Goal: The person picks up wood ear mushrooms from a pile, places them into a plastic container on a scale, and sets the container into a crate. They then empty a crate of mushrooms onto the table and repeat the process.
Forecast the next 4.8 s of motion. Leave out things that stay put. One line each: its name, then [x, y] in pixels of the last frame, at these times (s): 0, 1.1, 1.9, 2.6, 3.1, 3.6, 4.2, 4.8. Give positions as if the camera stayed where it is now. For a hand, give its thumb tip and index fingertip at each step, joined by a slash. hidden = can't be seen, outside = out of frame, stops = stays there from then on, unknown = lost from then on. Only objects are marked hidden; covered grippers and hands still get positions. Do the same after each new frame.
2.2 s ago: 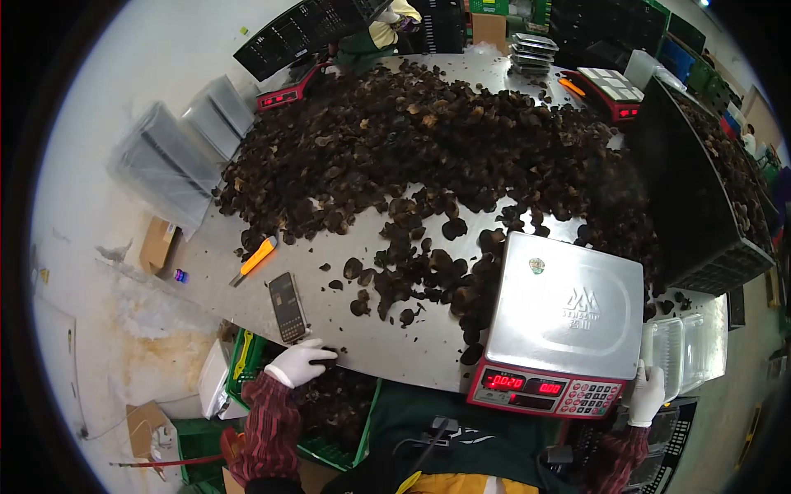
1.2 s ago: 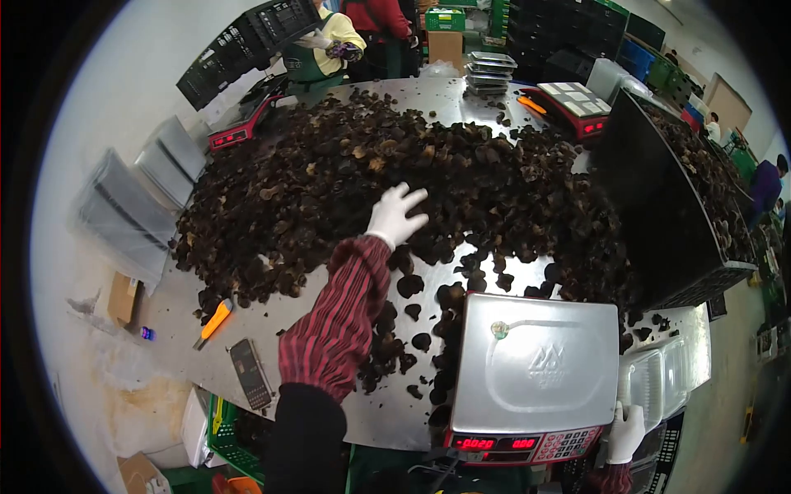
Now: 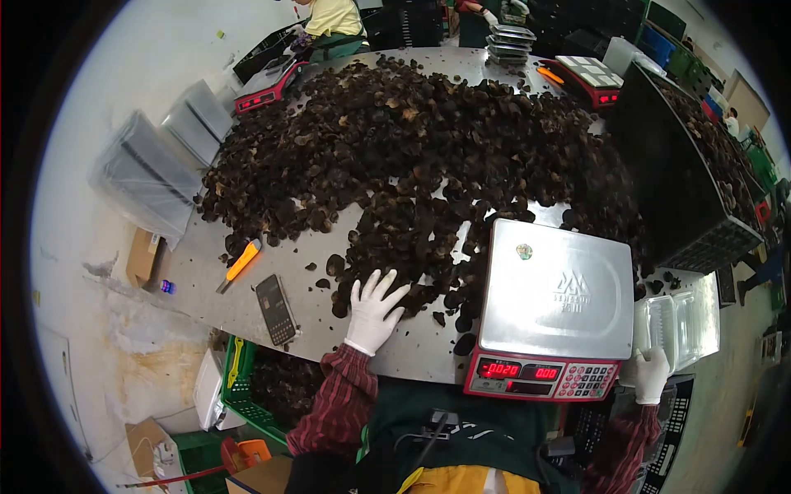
clear plastic clamshell container: [667, 329] [580, 286] [579, 286] [572, 282] [547, 276] [549, 267] [551, 275] [547, 276]
handful of wood ear mushrooms: hidden hidden hidden [395, 305] [488, 280] [529, 309] stops
left hand: [402, 311]/[409, 289] [388, 246]/[393, 237] [420, 323]/[420, 295] [420, 331]/[417, 306] [486, 308]/[487, 292] [435, 285]/[426, 258] [288, 300]/[266, 283] [407, 284]/[394, 254]
right hand: [640, 351]/[645, 356] [633, 337]/[631, 338] [612, 335]/[618, 329] [611, 326]/[613, 321] [600, 315]/[601, 307] [597, 308]/[600, 301] [601, 317]/[601, 310] [598, 319]/[600, 311]

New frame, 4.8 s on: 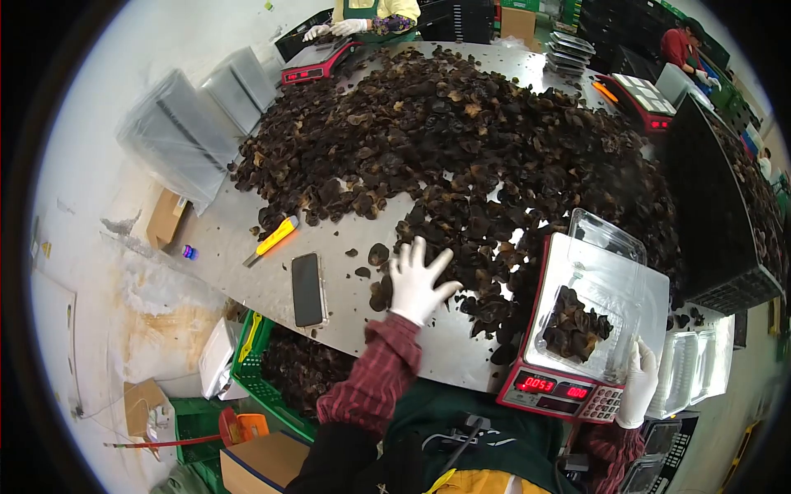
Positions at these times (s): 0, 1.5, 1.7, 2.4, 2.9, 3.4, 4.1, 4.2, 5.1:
handful of wood ear mushrooms: hidden [461, 271] [574, 304] [590, 318] hidden hidden hidden hidden hidden
handful of wood ear mushrooms: hidden hidden hidden hidden hidden [486, 300] [601, 311] [603, 299] [588, 311]
left hand: [455, 285]/[446, 252] [463, 276]/[467, 266] [568, 323]/[581, 312] [400, 260]/[398, 251] [366, 288]/[371, 281] [476, 320]/[493, 298] [593, 316]/[608, 310] [588, 305]/[603, 292] [485, 312]/[486, 282]

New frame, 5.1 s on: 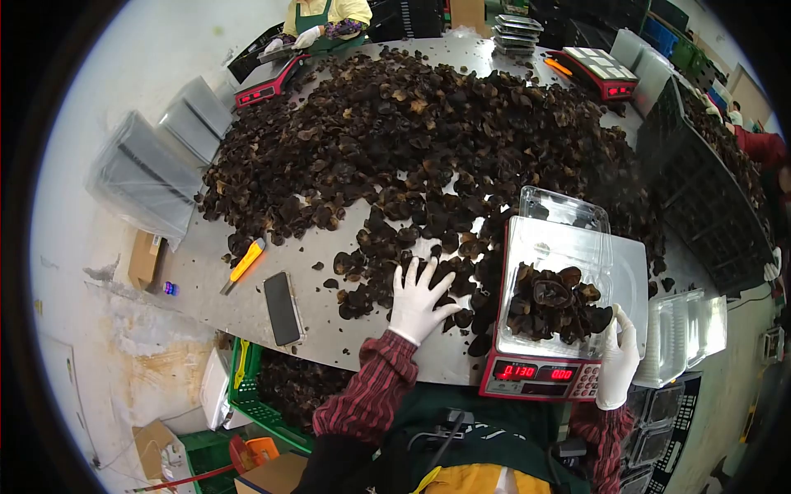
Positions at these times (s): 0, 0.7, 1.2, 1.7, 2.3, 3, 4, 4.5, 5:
clear plastic clamshell container: [560, 272] [562, 273] [567, 274] [571, 280] [567, 278] [580, 303] [655, 359] hidden hidden
handful of wood ear mushrooms: hidden [417, 300] [576, 287] [563, 294] hidden hidden hidden hidden hidden
left hand: [454, 306]/[450, 276] [416, 304]/[416, 292] [572, 321]/[576, 300] [502, 281]/[500, 248] [341, 273]/[325, 258] [520, 237]/[535, 214] [406, 260]/[399, 232] unknown
right hand: [611, 325]/[619, 307] [607, 328]/[614, 315] [606, 320]/[616, 304] [611, 326]/[619, 314] [611, 327]/[612, 319] [634, 324]/[604, 318] [676, 378]/[672, 365] unknown

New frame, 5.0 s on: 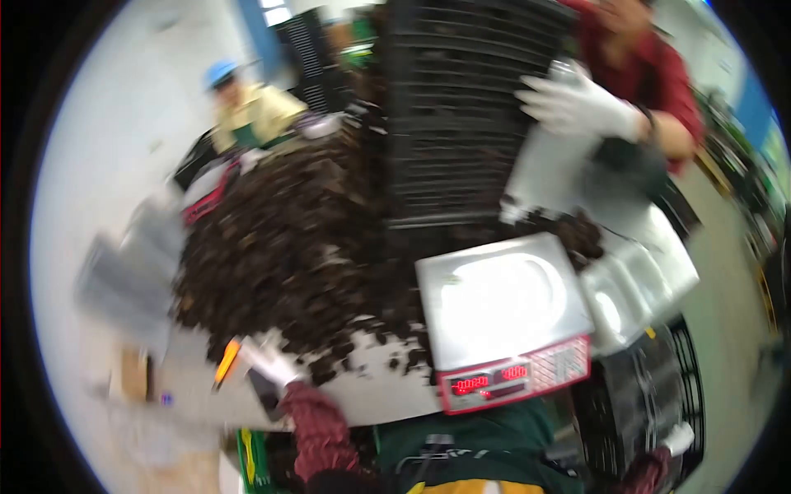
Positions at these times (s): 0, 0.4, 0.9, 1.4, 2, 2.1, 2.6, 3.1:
large black plastic crate: [470, 117] [470, 117] [470, 117] [354, 149] [305, 165] [296, 164] [317, 146] [295, 148]
left hand: [266, 342]/[244, 337] [248, 321]/[230, 320] [237, 305]/[222, 303] [227, 208]/[207, 192] [197, 224]/[200, 221] [192, 223]/[196, 221] [203, 178]/[204, 177] [197, 221]/[202, 219]
right hand: [679, 426]/[678, 424] [570, 226]/[575, 203] [417, 77]/[411, 61] [453, 173]/[452, 179] [379, 156]/[387, 148] [362, 147]/[373, 138] [405, 140]/[409, 135] [353, 126]/[365, 110]

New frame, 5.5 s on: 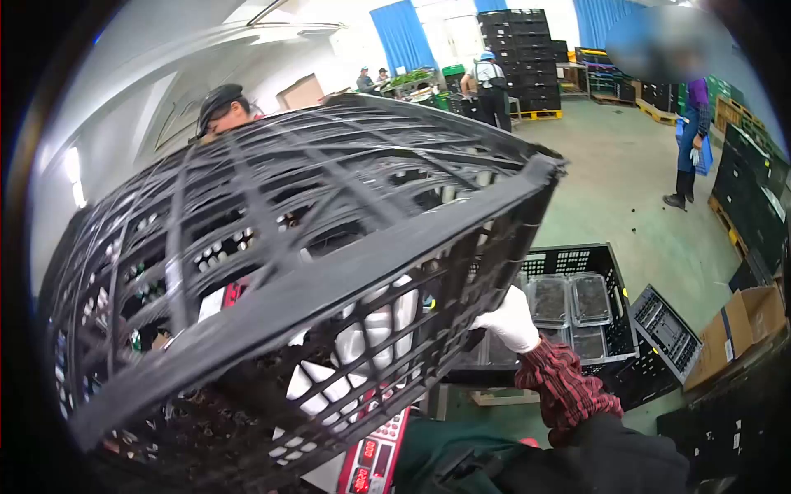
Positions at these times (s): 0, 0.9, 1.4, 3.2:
large black plastic crate: [297, 284] [574, 203] [583, 232] [563, 244]
right hand: [468, 323]/[473, 292] [673, 232]/[674, 240] [583, 304]/[598, 283] [575, 212]/[570, 209]

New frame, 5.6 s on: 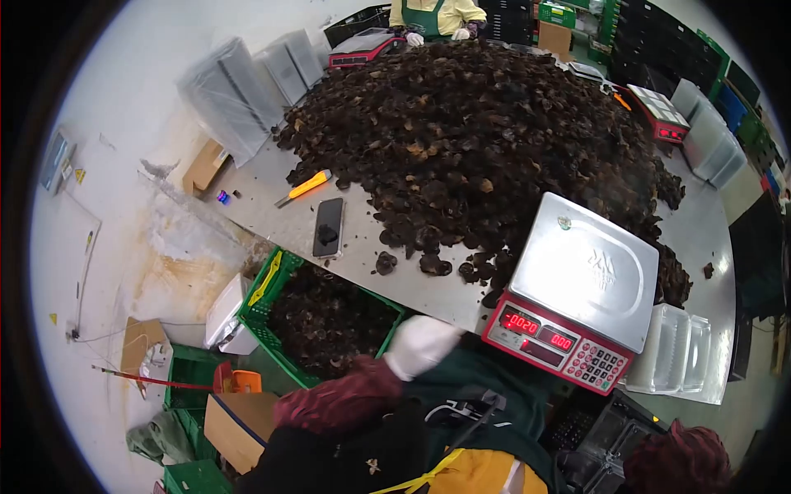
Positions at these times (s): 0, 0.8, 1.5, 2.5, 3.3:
clear plastic clamshell container: [674, 352] [683, 349] [675, 359] [602, 281] [588, 255]
handful of wood ear mushrooms: hidden hidden hidden [457, 260] [567, 255]
left hand: [426, 328]/[430, 319] [463, 272]/[469, 248] [488, 279]/[495, 263] [463, 296]/[474, 266] [567, 267]/[580, 241]

